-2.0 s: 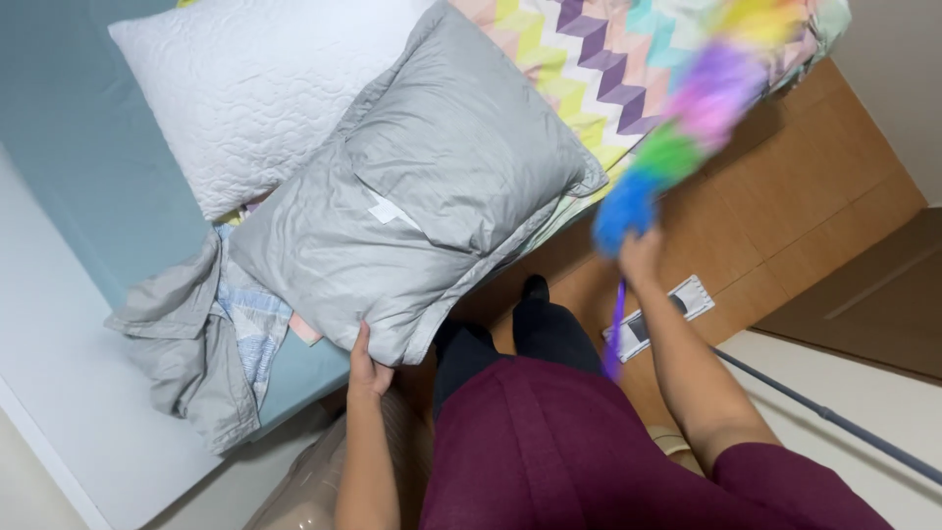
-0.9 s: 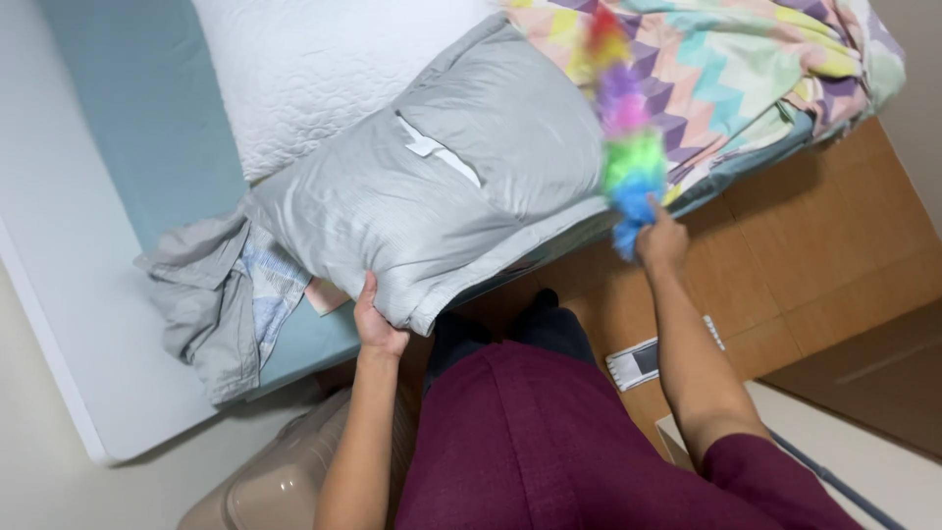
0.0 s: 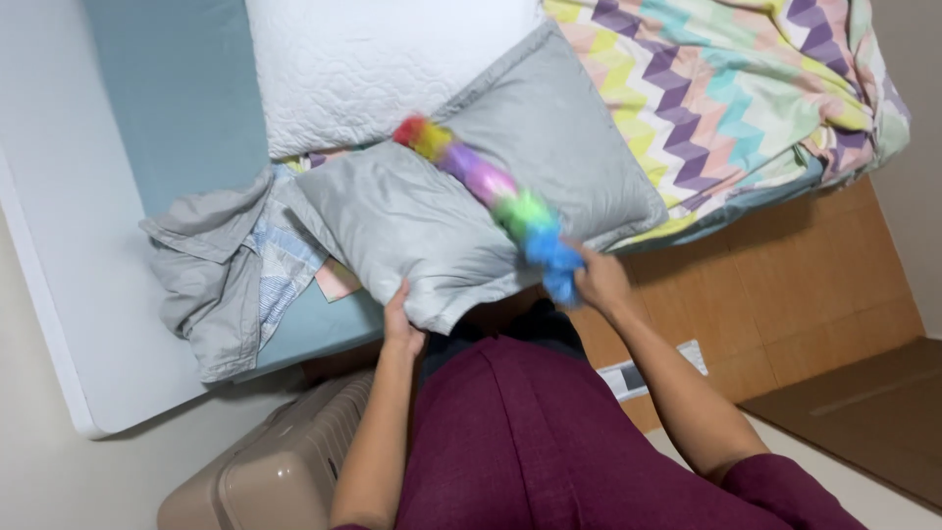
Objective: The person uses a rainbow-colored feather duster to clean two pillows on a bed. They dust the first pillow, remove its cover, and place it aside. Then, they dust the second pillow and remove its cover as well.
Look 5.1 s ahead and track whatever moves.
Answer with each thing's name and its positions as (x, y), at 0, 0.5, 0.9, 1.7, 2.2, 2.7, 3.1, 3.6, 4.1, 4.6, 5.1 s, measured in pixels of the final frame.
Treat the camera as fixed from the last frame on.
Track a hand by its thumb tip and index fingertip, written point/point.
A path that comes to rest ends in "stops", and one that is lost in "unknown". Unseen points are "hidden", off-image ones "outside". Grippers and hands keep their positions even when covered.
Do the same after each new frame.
rainbow feather duster: (503, 199) (597, 141) (653, 119) (660, 157) (499, 136) (401, 178) (416, 201) (480, 270) (548, 216) (519, 222) (552, 126)
gray pillowcase: (478, 184) (470, 208) (463, 209) (463, 193) (448, 197) (452, 212) (448, 190) (438, 185) (440, 196) (450, 185) (455, 200)
white quilted pillow: (478, 184) (466, 213) (459, 220) (467, 186) (458, 182) (462, 187) (458, 184) (451, 178) (442, 209) (450, 185) (455, 200)
left hand: (405, 281)/(418, 279) (399, 314)/(408, 316) (405, 334)/(402, 341) (355, 295)/(381, 281) (347, 279)/(378, 257) (362, 303)/(395, 282) (342, 291)/(364, 271) (320, 264)/(339, 241) (380, 278)/(355, 272) (455, 264)/(454, 262) (469, 288)/(471, 297)
right hand: (581, 270)/(562, 238) (607, 251)/(600, 216) (649, 230)/(655, 192) (635, 237)/(637, 213) (548, 222)/(530, 189) (509, 221)/(475, 195) (516, 260)/(486, 236) (581, 290)/(561, 258) (616, 268)/(607, 234) (610, 240)/(599, 220) (618, 184)/(611, 171)

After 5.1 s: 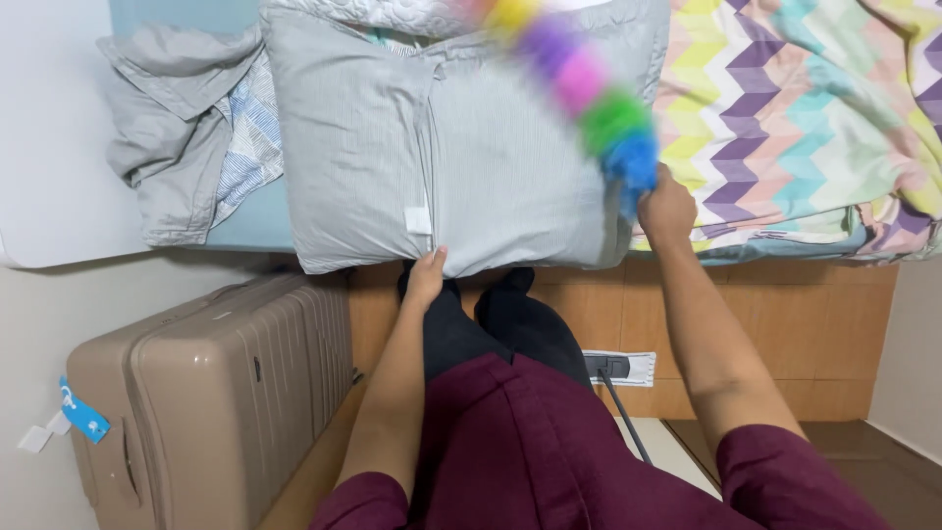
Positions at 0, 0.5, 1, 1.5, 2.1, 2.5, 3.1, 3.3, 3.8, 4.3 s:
rainbow feather duster: (592, 96) (717, 142) (403, 180) (352, 114) (480, 148) (676, 250) (659, 259) (612, 242) (606, 220) (510, 144)
gray pillowcase: (456, 144) (454, 141) (461, 124) (427, 131) (427, 131) (450, 145) (436, 189) (459, 202) (391, 201) (369, 171)
white quilted pillow: (456, 144) (454, 141) (461, 124) (427, 131) (427, 131) (451, 145) (466, 187) (489, 197) (419, 193) (394, 163)
left hand: (441, 245)/(442, 252) (432, 243)/(428, 252) (328, 274)/(325, 271) (295, 226)/(256, 216) (358, 290)/(362, 248) (307, 212)/(303, 221) (254, 207)/(309, 169) (273, 204)/(320, 168) (241, 222)/(280, 207) (222, 205)/(273, 204)
right hand: (637, 189)/(635, 171) (680, 232)/(686, 225) (495, 198)/(486, 176) (435, 162)/(439, 147) (543, 254)/(555, 234) (620, 323)/(622, 323) (613, 327)/(614, 325) (572, 337)/(570, 337) (576, 316)/(581, 311) (532, 252)/(541, 244)

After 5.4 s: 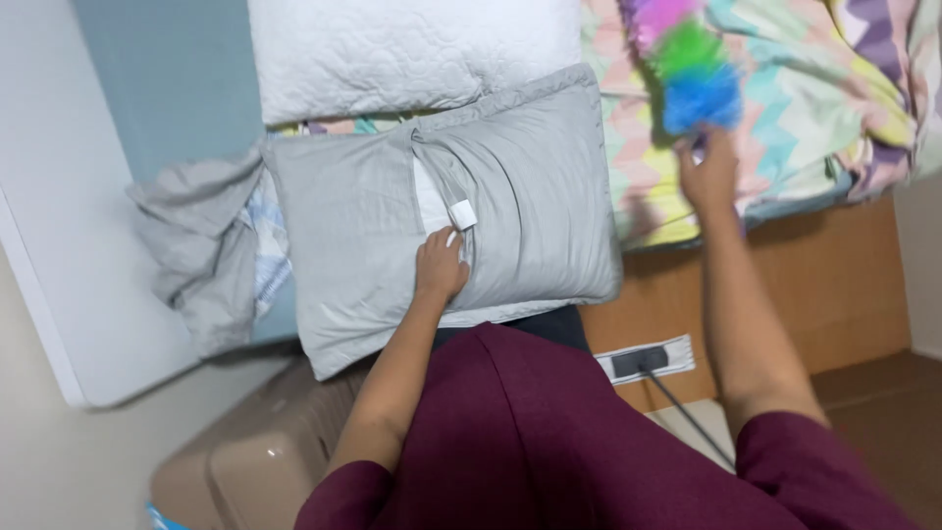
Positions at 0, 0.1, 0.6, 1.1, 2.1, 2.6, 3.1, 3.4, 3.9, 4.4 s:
gray pillowcase: (442, 221) (452, 221) (451, 211) (428, 172) (380, 157) (391, 176) (448, 140) (447, 136) (410, 190) (539, 179)
white quilted pillow: (434, 209) (443, 223) (439, 226) (444, 226) (457, 164) (470, 152) (565, 190) (486, 210) (564, 202) (646, 37)
left hand: (465, 265)/(460, 238) (483, 270)/(478, 247) (444, 296)/(445, 289) (398, 279)/(380, 278) (419, 244)/(403, 241) (296, 296)/(311, 306) (325, 209)/(329, 228) (369, 61)/(347, 75) (257, 60)/(264, 80) (573, 167)/(533, 116)
right hand: (672, 154)/(695, 133) (603, 197)/(611, 181) (456, 281)/(474, 264) (519, 237)/(536, 243) (435, 226)/(420, 213) (475, 210)/(452, 192) (618, 179)/(617, 169) (523, 246)/(526, 237) (714, 232)/(733, 219) (795, 41)/(772, 25)

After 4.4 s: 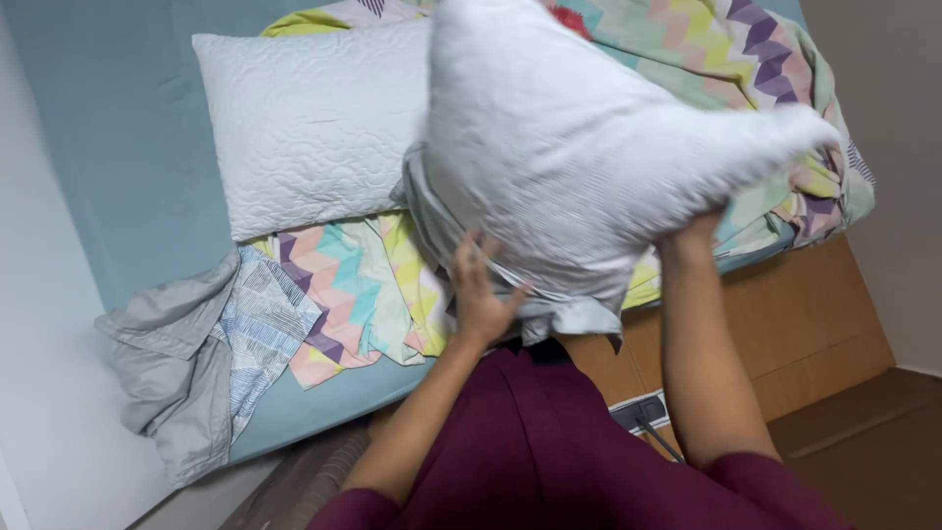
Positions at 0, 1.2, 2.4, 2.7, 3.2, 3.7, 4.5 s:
gray pillowcase: (493, 280) (477, 270) (500, 246) (481, 234) (564, 234) (554, 204) (587, 233)
white quilted pillow: (567, 162) (360, 277) (390, 258) (374, 261) (405, 251) (384, 227) (377, 240)
left hand: (518, 280)/(476, 237) (338, 321)/(355, 326) (391, 201)/(373, 185) (369, 205)/(353, 215) (342, 184)/(339, 201) (458, 226)/(438, 229) (364, 301)/(389, 309)
right hand: (690, 164)/(671, 147) (547, 296)/(551, 311) (558, 170)/(570, 166) (536, 158)/(546, 169) (661, 176)/(656, 171) (532, 203)/(559, 205) (682, 172)/(687, 178)

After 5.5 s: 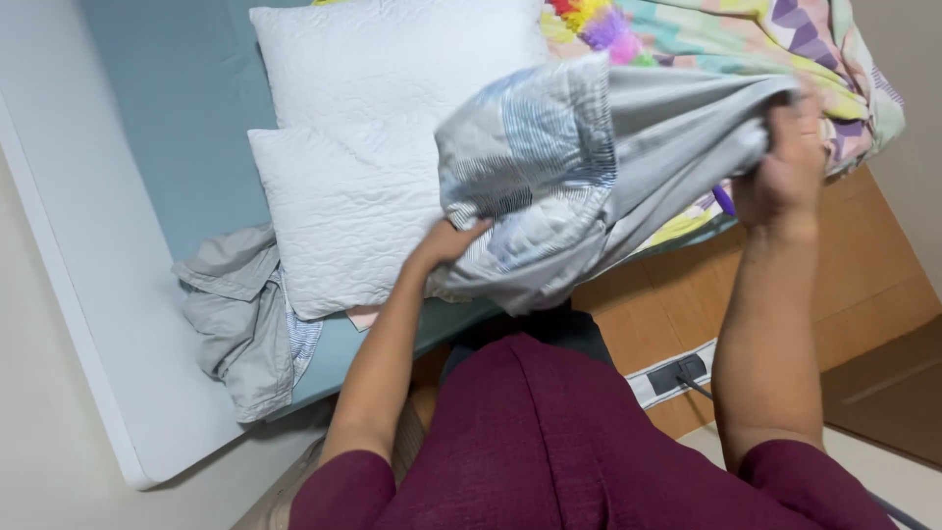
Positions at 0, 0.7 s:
gray pillowcase: (589, 177) (487, 211)
left hand: (488, 218)/(477, 207) (474, 162)/(443, 149)
right hand: (773, 107)/(777, 77) (516, 200)/(514, 202)

